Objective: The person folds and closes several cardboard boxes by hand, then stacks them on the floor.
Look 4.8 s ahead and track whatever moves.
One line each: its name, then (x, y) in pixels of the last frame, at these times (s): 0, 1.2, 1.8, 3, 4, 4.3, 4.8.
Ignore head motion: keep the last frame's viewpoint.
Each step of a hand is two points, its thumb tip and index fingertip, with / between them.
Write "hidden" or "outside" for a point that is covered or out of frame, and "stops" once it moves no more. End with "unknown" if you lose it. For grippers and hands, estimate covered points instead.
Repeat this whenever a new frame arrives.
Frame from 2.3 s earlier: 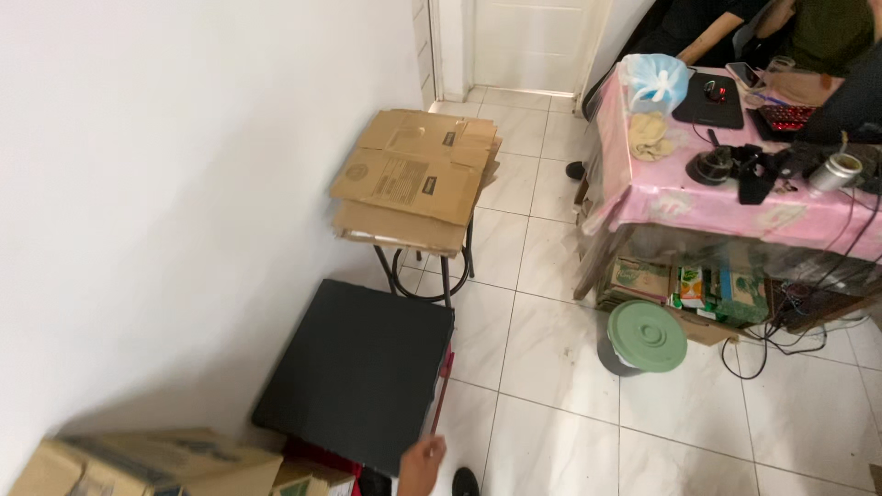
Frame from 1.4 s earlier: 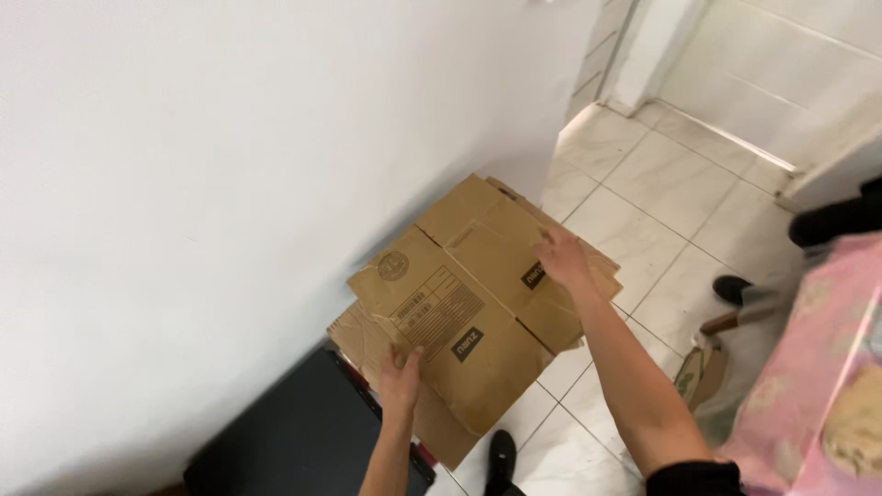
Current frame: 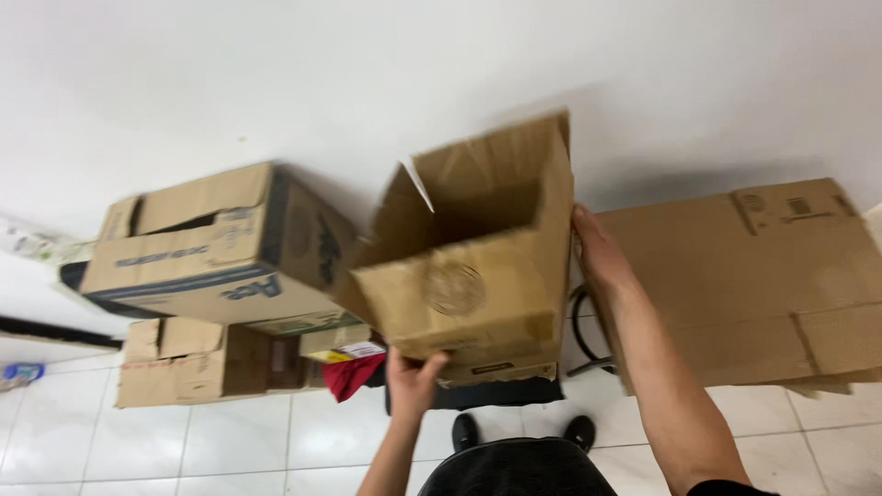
small square brown cardboard box with black logo: (466, 255) (440, 301) (438, 299) (438, 304) (454, 308) (453, 312) (458, 317)
left hand: (438, 353)/(414, 336) (444, 321)/(460, 264) (401, 304)/(367, 262) (403, 326)/(390, 316) (424, 320)/(432, 274) (447, 317)/(412, 283) (430, 336)/(407, 297)
right hand: (574, 207)/(560, 193) (502, 299)/(514, 266) (474, 309)/(476, 280) (434, 351)/(436, 313) (436, 325)/(450, 286) (435, 326)/(459, 273) (503, 277)/(518, 286)

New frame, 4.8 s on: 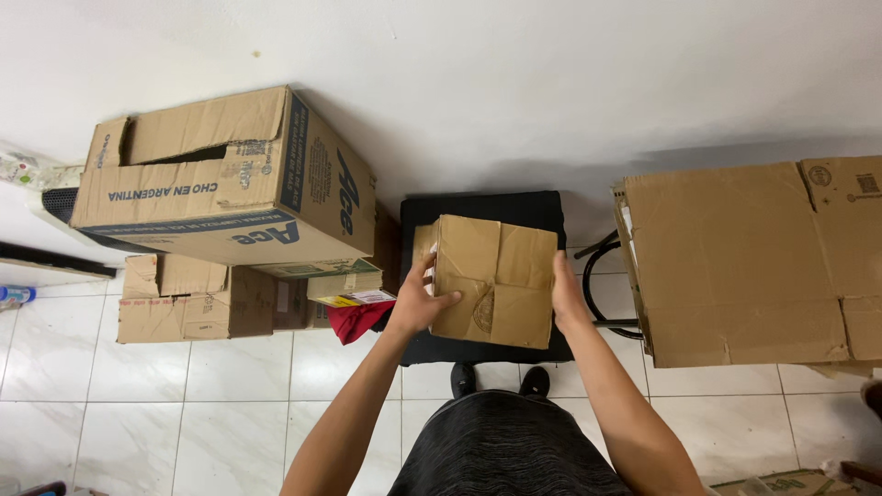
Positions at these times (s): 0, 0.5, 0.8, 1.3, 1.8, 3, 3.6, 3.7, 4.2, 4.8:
small square brown cardboard box with black logo: (492, 281) (493, 235) (476, 246) (498, 257) (487, 232) (476, 242) (475, 245) (477, 245) (479, 251) (489, 250)
left hand: (458, 298)/(433, 254) (441, 303)/(433, 273) (453, 318)/(453, 295) (393, 253)/(395, 245) (483, 273)/(487, 213) (444, 209)/(428, 177) (404, 255)/(401, 218) (407, 255)/(415, 226) (400, 300)/(428, 258) (457, 271)/(459, 253)
right hand: (547, 243)/(555, 251) (550, 280)/(555, 252) (534, 305)/(543, 270) (580, 277)/(578, 267) (555, 265)/(563, 232) (504, 272)/(505, 266) (478, 254)/(474, 246) (464, 274)/(462, 255) (454, 304)/(463, 253) (466, 308)/(477, 267)

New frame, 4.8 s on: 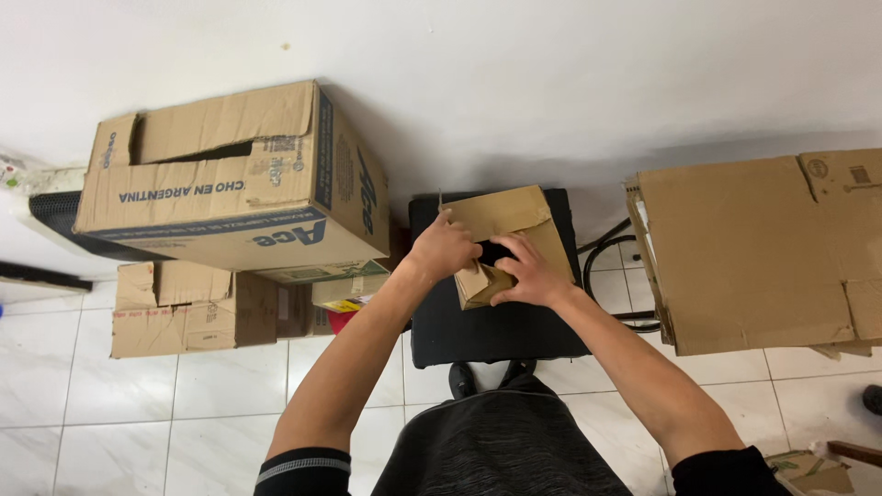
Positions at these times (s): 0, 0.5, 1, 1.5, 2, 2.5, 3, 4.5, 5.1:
small square brown cardboard box with black logo: (507, 248) (507, 248) (509, 249) (507, 249) (507, 248) (469, 287) (338, 415) (91, 299) (106, 298)
left hand: (474, 270)/(475, 252) (481, 255)/(483, 245) (494, 258)/(504, 244) (492, 249)/(493, 229) (461, 265)/(445, 262) (456, 331)/(424, 321) (330, 470)/(307, 463) (39, 332)/(52, 311) (65, 324)/(83, 306)
right hand: (488, 307)/(498, 266) (493, 301)/(510, 274) (488, 300)/(490, 268) (483, 288)/(495, 253) (558, 244)/(566, 242) (518, 267)/(521, 270) (369, 384)/(380, 362) (116, 298)/(167, 294) (108, 306)/(161, 304)

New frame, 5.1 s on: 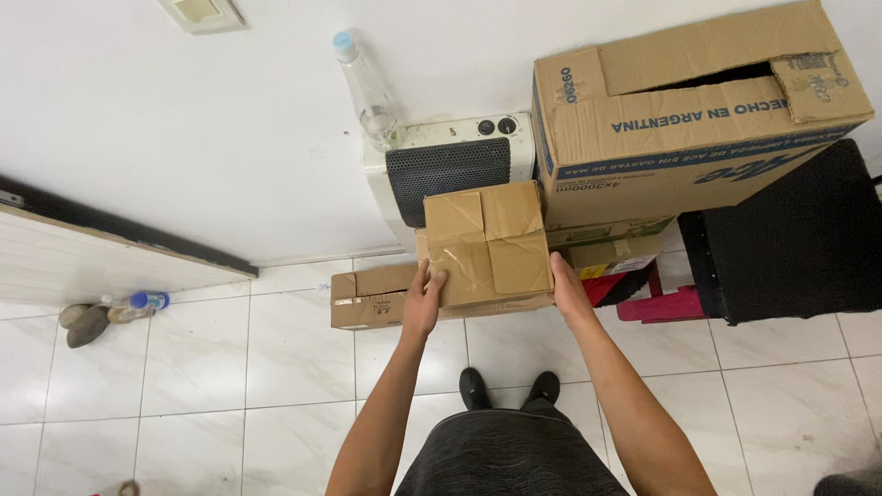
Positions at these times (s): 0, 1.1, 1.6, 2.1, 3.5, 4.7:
small square brown cardboard box with black logo: (488, 247) (559, 231) stops
left hand: (448, 273)/(427, 262) (700, 436)/(691, 435) unknown

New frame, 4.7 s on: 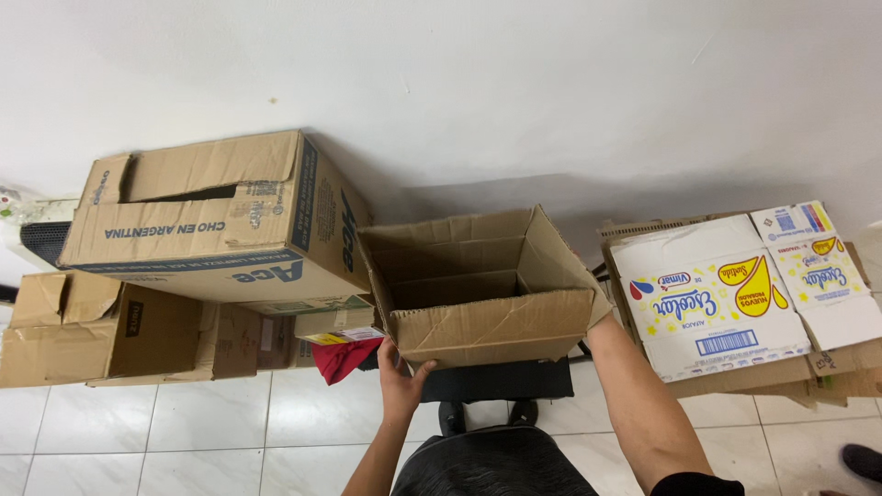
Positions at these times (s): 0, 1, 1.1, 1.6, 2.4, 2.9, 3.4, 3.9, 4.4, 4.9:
rectangular brown cardboard box with QR code: (482, 289) (458, 300) (458, 301) (463, 296) (484, 294) (492, 296) (480, 294) (484, 307) (491, 308) (495, 305)
left hand: (433, 362)/(397, 334) (466, 321)/(462, 251) (464, 319)/(460, 255) (381, 321)/(367, 300) (390, 306)/(383, 285) (413, 332)/(407, 276) (440, 320)/(442, 301) (446, 317)/(461, 304) (439, 324)/(410, 284) (390, 299)/(414, 310)
right hand: (563, 230)/(532, 236) (516, 317)/(523, 298) (510, 323)/(510, 307) (493, 279)/(482, 243) (473, 322)/(470, 286) (450, 341)/(444, 299) (459, 315)/(444, 329) (446, 337)/(442, 320) (475, 313)/(492, 283) (606, 282)/(599, 289)

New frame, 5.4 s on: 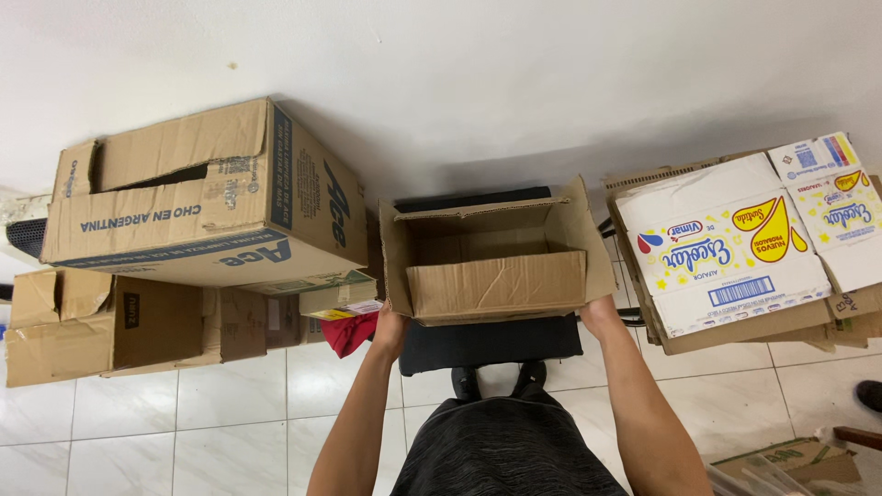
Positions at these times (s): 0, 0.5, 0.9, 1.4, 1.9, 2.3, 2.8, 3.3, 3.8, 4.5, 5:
rectangular brown cardboard box with QR code: (496, 259) (488, 270) (490, 272) (480, 259) (476, 271) (474, 271) (477, 270) (484, 268) (486, 274) (481, 268) (488, 267)
left hand: (408, 292)/(408, 277) (380, 300)/(385, 286) (489, 289)/(494, 267) (477, 284)/(484, 215) (420, 281)/(391, 240) (387, 294)/(365, 265) (405, 342)/(415, 290) (431, 287)/(432, 279) (448, 272)/(455, 261) (427, 292)/(409, 271) (447, 299)/(416, 287)
right hand: (589, 262)/(571, 257) (596, 270)/(581, 260) (590, 273)/(595, 254) (549, 281)/(550, 263) (525, 247)/(517, 212) (491, 283)/(490, 263) (451, 324)/(444, 282) (457, 339)/(463, 312) (454, 328)/(442, 294) (514, 270)/(529, 249) (552, 256)/(562, 266)

